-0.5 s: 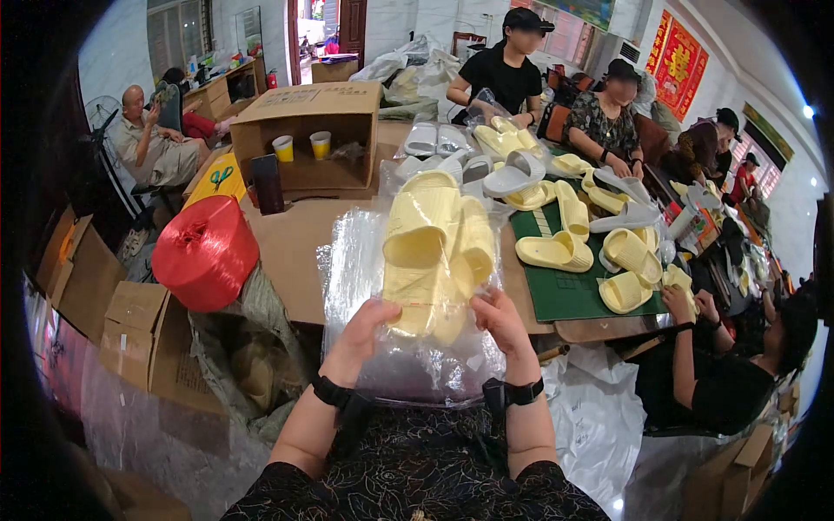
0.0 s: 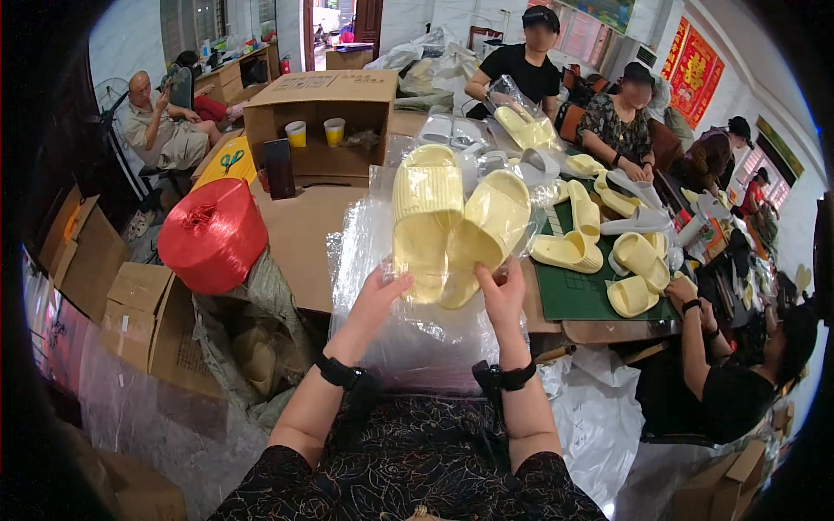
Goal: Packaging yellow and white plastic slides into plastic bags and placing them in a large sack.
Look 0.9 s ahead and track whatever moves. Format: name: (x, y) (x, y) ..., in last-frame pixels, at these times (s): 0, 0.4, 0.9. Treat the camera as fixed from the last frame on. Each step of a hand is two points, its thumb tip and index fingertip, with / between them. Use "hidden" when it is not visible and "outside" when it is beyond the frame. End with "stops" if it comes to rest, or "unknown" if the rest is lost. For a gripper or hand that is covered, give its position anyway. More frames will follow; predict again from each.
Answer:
pair of yellow slides in a clear plastic bag: (456, 228) (444, 241) (426, 229)
left hand: (411, 277)/(407, 257) (395, 273)/(371, 245) (399, 289)/(401, 269)
right hand: (480, 268)/(490, 258) (472, 262)/(475, 256) (442, 278)/(457, 260)

